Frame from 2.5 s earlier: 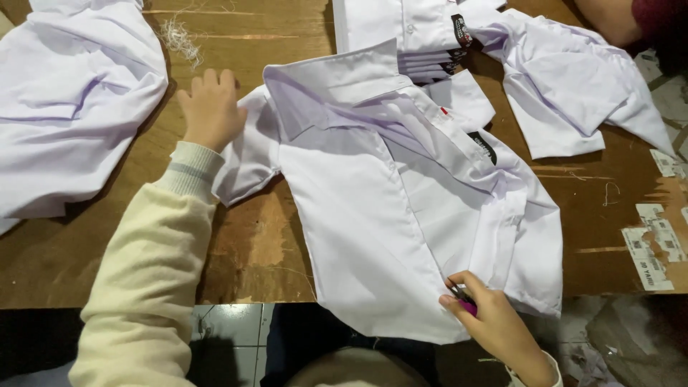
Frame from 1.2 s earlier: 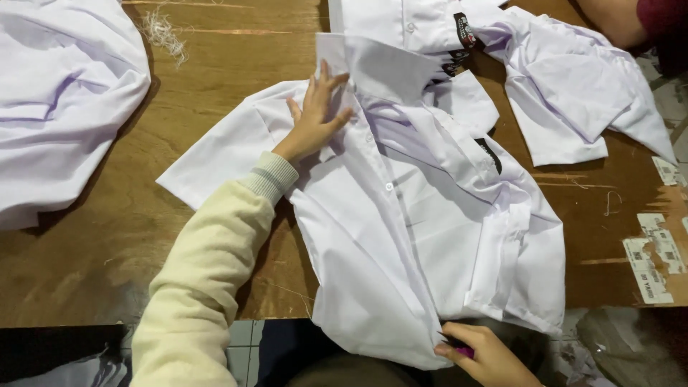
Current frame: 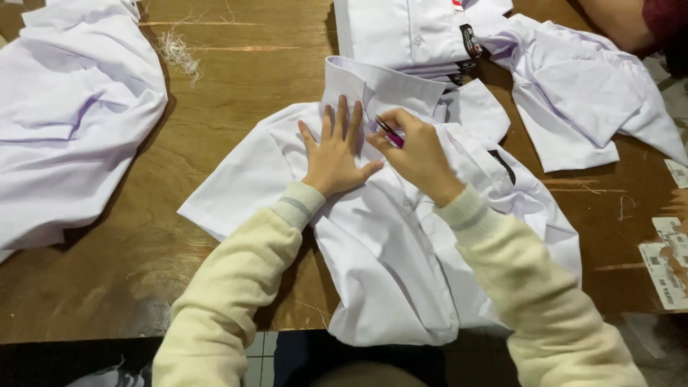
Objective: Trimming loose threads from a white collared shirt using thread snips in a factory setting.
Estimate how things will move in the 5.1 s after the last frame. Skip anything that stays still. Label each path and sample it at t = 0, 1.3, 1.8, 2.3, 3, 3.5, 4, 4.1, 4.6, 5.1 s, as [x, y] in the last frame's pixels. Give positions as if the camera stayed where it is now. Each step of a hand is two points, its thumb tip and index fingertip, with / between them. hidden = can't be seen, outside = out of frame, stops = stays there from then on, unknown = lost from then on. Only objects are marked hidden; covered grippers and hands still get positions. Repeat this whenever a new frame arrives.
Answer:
white collared shirt with badge: [398, 215] [394, 229] [399, 224] [402, 217] [400, 218] [402, 217] [398, 215] [399, 216] [400, 217] [401, 226]
black and purple thread snips: [390, 133] [392, 146] [390, 162] [553, 168] [566, 202] stops
left hand: [385, 164]/[359, 103] [362, 354]/[356, 317] [337, 174]/[327, 168] [332, 85]/[324, 83] [348, 115]/[355, 81] [360, 112]/[356, 93] [312, 77]/[312, 72] [300, 79]/[311, 78] [325, 61]/[348, 61] [392, 108]/[369, 109]
right hand: [368, 139]/[376, 122] [378, 152]/[387, 153] [376, 171]/[380, 159] [543, 170]/[554, 158] [567, 214]/[590, 190] [491, 311]/[514, 303] outside outside [581, 325]/[599, 310] [568, 328]/[568, 333]

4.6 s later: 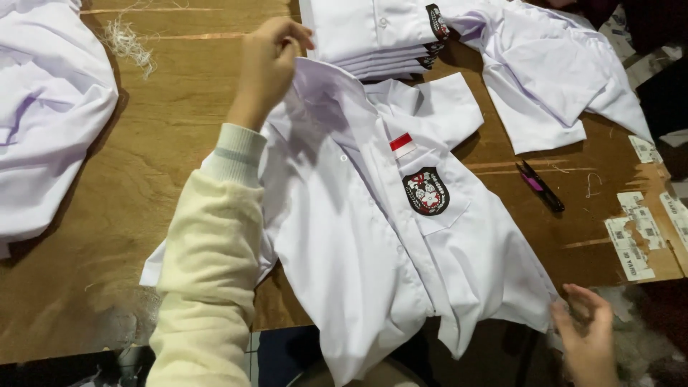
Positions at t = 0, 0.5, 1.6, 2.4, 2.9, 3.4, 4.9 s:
white collared shirt with badge: [376, 210] [379, 218] [395, 207] [396, 202] [396, 204] [390, 205] [386, 206]
left hand: [288, 49]/[312, 49] [363, 97]/[340, 99] [381, 52]/[390, 29] [295, 66]/[317, 59] [295, 61]/[311, 46] [243, 116]/[285, 111] [357, 167]/[337, 123]
right hand: [555, 305]/[571, 290] [543, 308]/[543, 312] [581, 286]/[601, 282] [465, 311]/[463, 298] [469, 321]/[475, 303] [442, 337]/[453, 313] [531, 190]/[546, 176]

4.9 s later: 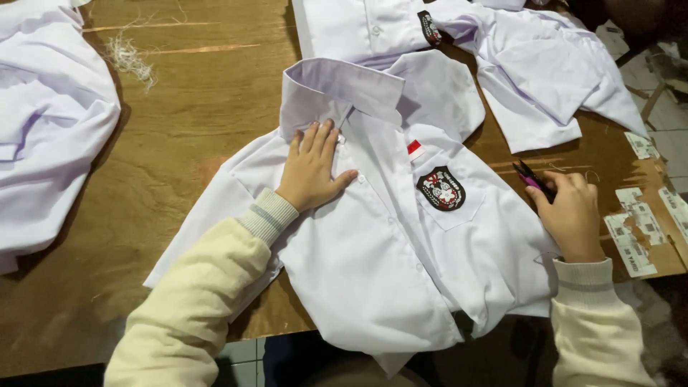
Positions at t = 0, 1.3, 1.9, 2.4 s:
black and purple thread snips: [534, 182] [362, 116] [354, 129] [357, 123]
left hand: [357, 172]/[336, 129] [361, 171]/[334, 123] [338, 148]/[337, 125] [335, 146]/[336, 130]
right hand: [531, 189]/[545, 175] [345, 140]/[353, 126] stops

